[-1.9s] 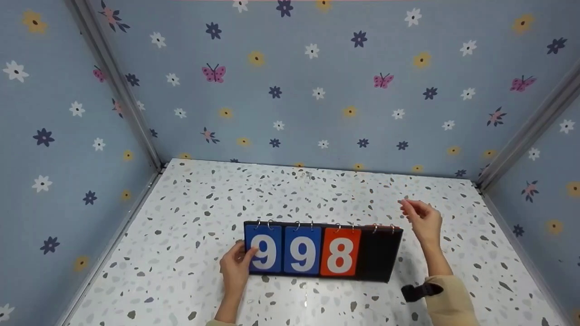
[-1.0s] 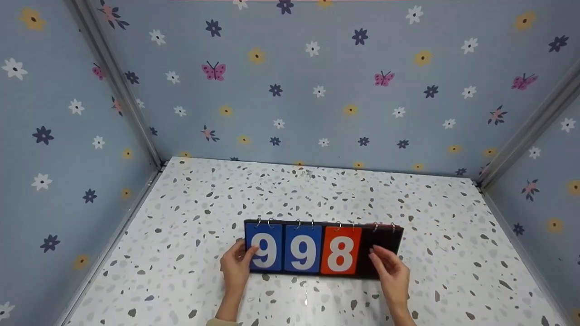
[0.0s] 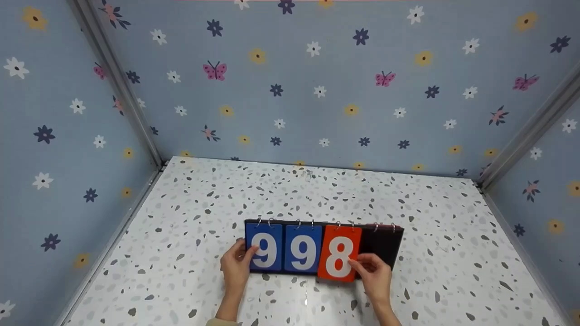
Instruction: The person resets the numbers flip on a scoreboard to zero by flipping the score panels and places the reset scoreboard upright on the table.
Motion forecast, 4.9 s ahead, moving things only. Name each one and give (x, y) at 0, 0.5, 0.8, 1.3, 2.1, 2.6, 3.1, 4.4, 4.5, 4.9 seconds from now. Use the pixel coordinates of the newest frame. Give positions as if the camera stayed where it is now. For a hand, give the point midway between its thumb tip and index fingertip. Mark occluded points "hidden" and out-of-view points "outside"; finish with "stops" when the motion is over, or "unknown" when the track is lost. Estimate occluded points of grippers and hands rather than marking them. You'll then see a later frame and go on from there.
red number 8 card: (340, 254) (345, 256) (349, 260) (352, 258) (352, 202) (346, 199) hidden hidden hidden hidden
right hand: (346, 254) (354, 256) (358, 256) (363, 256) (362, 197) (355, 185) (361, 202) (346, 249) stops

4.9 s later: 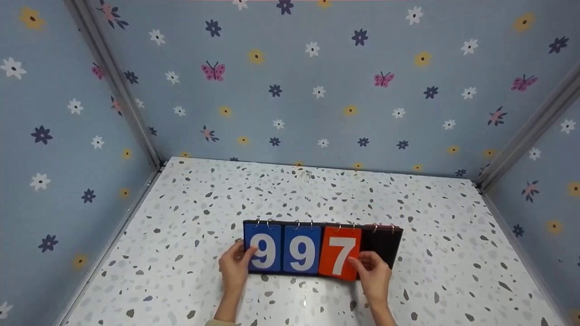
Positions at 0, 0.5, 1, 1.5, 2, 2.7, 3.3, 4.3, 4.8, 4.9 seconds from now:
red number 7 card: (340, 254) (343, 260) (346, 260) (352, 221) (346, 196) (345, 197) hidden hidden hidden hidden
right hand: (346, 251) (350, 256) (358, 259) (361, 219) (354, 191) (351, 187) (362, 204) (345, 250) stops

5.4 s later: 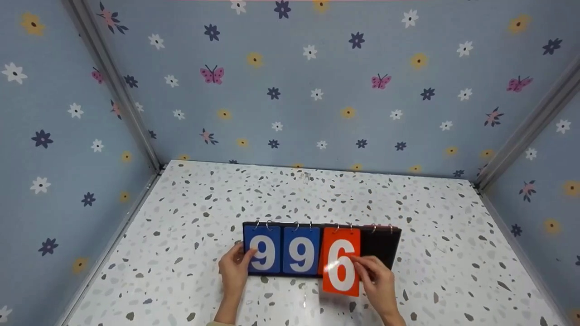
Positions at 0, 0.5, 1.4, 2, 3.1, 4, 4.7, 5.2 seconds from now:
red number 6 card: (342, 262) (345, 262) (350, 214) (345, 198) hidden hidden hidden hidden
right hand: (347, 256) (352, 256) (357, 208) (349, 192) (362, 213) (345, 250) (344, 254) (348, 256)

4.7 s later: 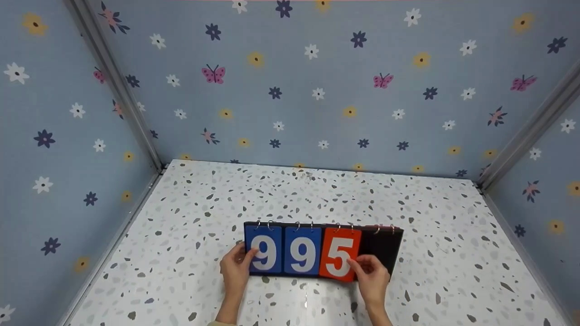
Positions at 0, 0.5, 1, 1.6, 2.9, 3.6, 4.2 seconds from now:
red number 5 card: (340, 254) (342, 257) (344, 262) (350, 258) (345, 197) hidden hidden
right hand: (346, 254) (350, 256) (352, 257) (359, 254) (349, 189) (354, 194) (360, 226)

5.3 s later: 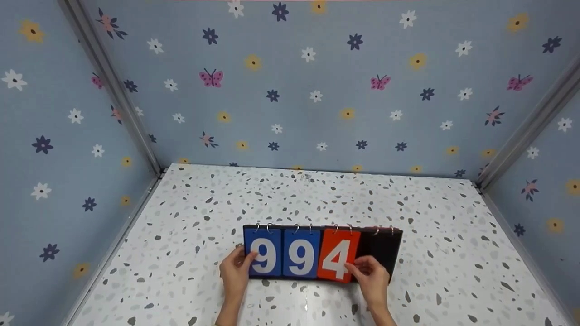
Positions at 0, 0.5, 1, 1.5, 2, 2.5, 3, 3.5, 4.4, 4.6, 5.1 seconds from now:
red number 4 card: (339, 255) (339, 258) (344, 263) (345, 264) (349, 255) (349, 216) (346, 200) (343, 200) hidden hidden hidden
right hand: (343, 258) (347, 261) (352, 263) (357, 273) (363, 256) (364, 212) (355, 184) (348, 183) (365, 211) (369, 225) (356, 250)

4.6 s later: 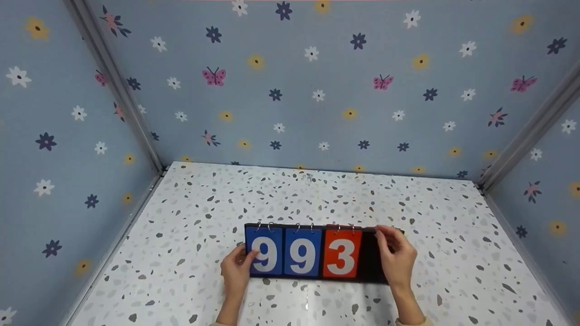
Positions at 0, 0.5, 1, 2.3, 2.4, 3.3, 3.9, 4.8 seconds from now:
red number 3 card: (342, 254) (342, 254) (340, 251) (345, 263) (345, 262) hidden (345, 206) (344, 202)
right hand: (371, 225) (358, 250) (348, 256) (352, 261) (353, 262) (361, 241) (361, 200) (353, 191)

